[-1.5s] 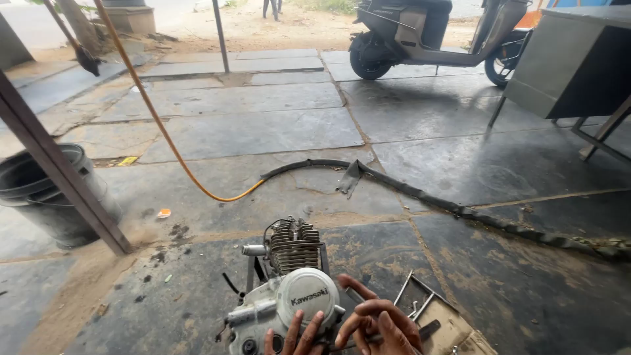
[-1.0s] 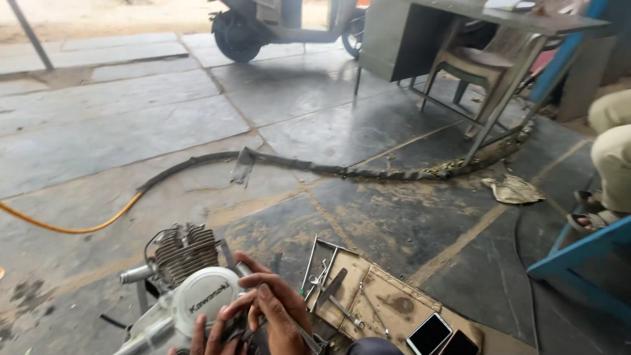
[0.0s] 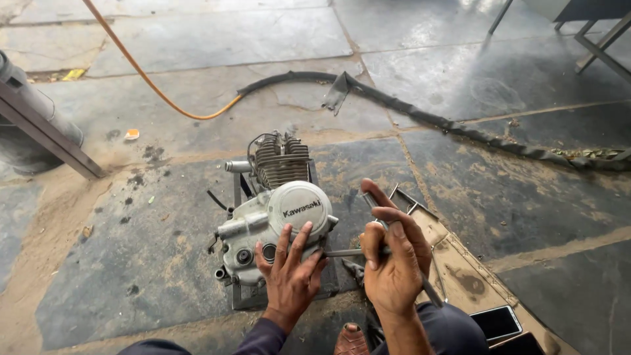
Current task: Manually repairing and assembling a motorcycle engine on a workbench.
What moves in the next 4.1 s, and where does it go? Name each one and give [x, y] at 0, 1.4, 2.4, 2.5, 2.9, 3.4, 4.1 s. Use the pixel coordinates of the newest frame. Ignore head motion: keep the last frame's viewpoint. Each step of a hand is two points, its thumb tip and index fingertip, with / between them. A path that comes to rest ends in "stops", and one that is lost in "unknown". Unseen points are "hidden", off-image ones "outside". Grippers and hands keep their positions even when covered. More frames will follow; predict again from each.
metal T-handle socket wrench: [373, 251] [359, 245] [366, 229] [364, 231] [364, 229] [365, 234] [372, 229]
left hand: [324, 263]/[320, 258] [327, 271]/[319, 251] [357, 248]/[347, 240] [355, 244]/[339, 243] [361, 246]/[358, 216] [356, 235]/[346, 222] [363, 238]/[363, 219]
right hand: [400, 226]/[376, 208] [395, 214]/[371, 204] [375, 230]/[376, 212] [360, 228]/[364, 215] [371, 233]/[375, 215] [359, 234]/[365, 219] [370, 234]/[368, 214]

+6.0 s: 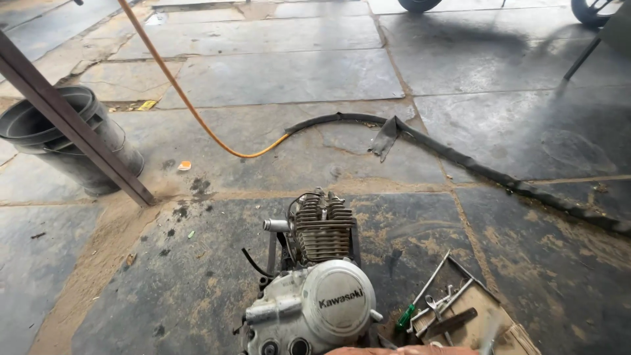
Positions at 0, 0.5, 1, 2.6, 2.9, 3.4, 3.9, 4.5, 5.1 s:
metal T-handle socket wrench: [485, 342] hidden hidden hidden hidden hidden [486, 315] outside outside
left hand: [397, 350]/[399, 336] [378, 354]/[381, 348] [239, 340]/[219, 324] [313, 274]/[313, 236] [338, 259]/[339, 236] [346, 259]/[349, 255] [288, 288]/[285, 266] outside outside

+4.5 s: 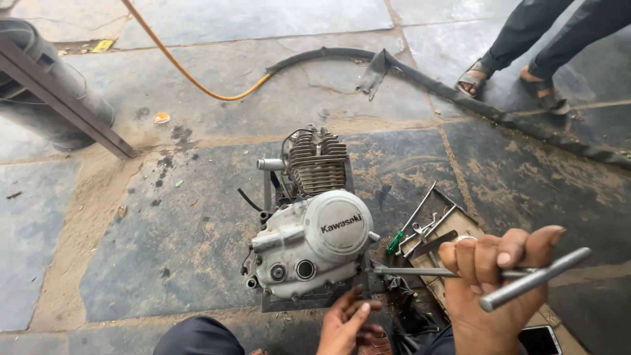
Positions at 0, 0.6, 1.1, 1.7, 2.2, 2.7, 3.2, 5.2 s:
metal T-handle socket wrench: [473, 273] [437, 257] [436, 306] [461, 313] [448, 262] [277, 202] [269, 195] [268, 182]
left hand: [363, 307]/[358, 291] [364, 296]/[367, 281] [358, 280]/[380, 275] [375, 289]/[383, 284] [281, 265]/[279, 253] [232, 238]/[241, 225] [242, 229]/[249, 227] unknown
right hand: [558, 234]/[501, 273] [523, 212]/[472, 246] [495, 293]/[455, 324] [534, 306]/[524, 333] [557, 235]/[531, 261] [300, 155]/[262, 202] [277, 157]/[247, 185] [276, 158]/[255, 167]

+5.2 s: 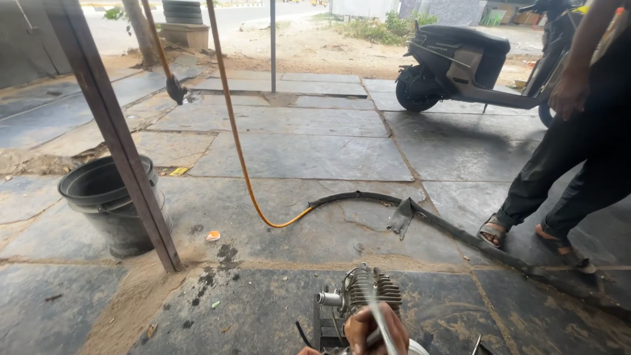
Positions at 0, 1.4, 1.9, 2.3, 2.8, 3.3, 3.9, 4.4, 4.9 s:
metal T-handle socket wrench: [373, 333] hidden hidden outside [599, 343] [582, 336] outside [464, 307] [405, 294]

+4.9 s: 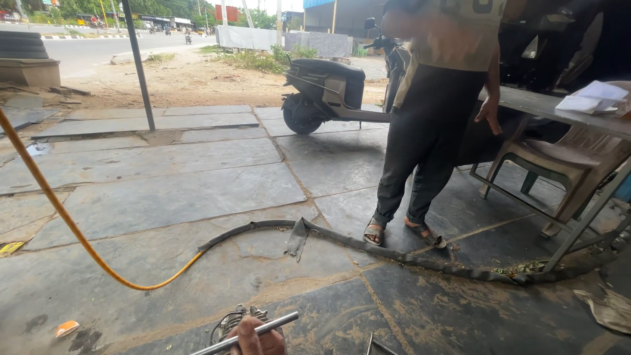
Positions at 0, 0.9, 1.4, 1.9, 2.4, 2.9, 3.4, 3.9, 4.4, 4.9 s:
metal T-handle socket wrench: [246, 337] [247, 340] [248, 353] [253, 341] [258, 354] [261, 345] outside [268, 354] outside [257, 353]
right hand: [253, 320]/[242, 333] [247, 307]/[234, 303] [272, 300]/[259, 348] outside/[249, 339] outside/[267, 330] [273, 299]/[250, 323] outside/[259, 337] [290, 313]/[262, 323] [280, 316]/[261, 320] [273, 328]/[266, 320]

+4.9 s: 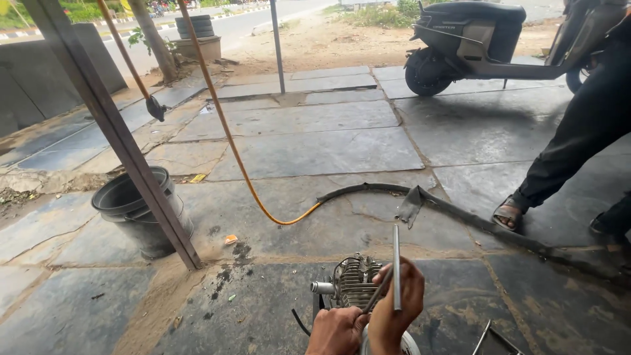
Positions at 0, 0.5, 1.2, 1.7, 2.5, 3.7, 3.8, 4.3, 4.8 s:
metal T-handle socket wrench: [381, 288] [377, 290] [370, 294] [383, 294] [505, 337] [502, 305] [496, 299] [428, 301] [423, 298]
left hand: [369, 315]/[357, 325] [369, 317]/[358, 323] [370, 318]/[358, 326] [374, 322]/[363, 326] [369, 321]/[367, 325] [413, 327]/[418, 303] [415, 334]/[417, 306] [426, 319]/[413, 325] [413, 319]/[400, 324]
right hand: [406, 268]/[396, 260] [399, 260]/[376, 272] [391, 285]/[366, 286] [414, 247]/[388, 269] [511, 300]/[494, 320] [506, 290]/[494, 279] [499, 284]/[485, 273] [427, 260]/[430, 270] [443, 264]/[430, 236]

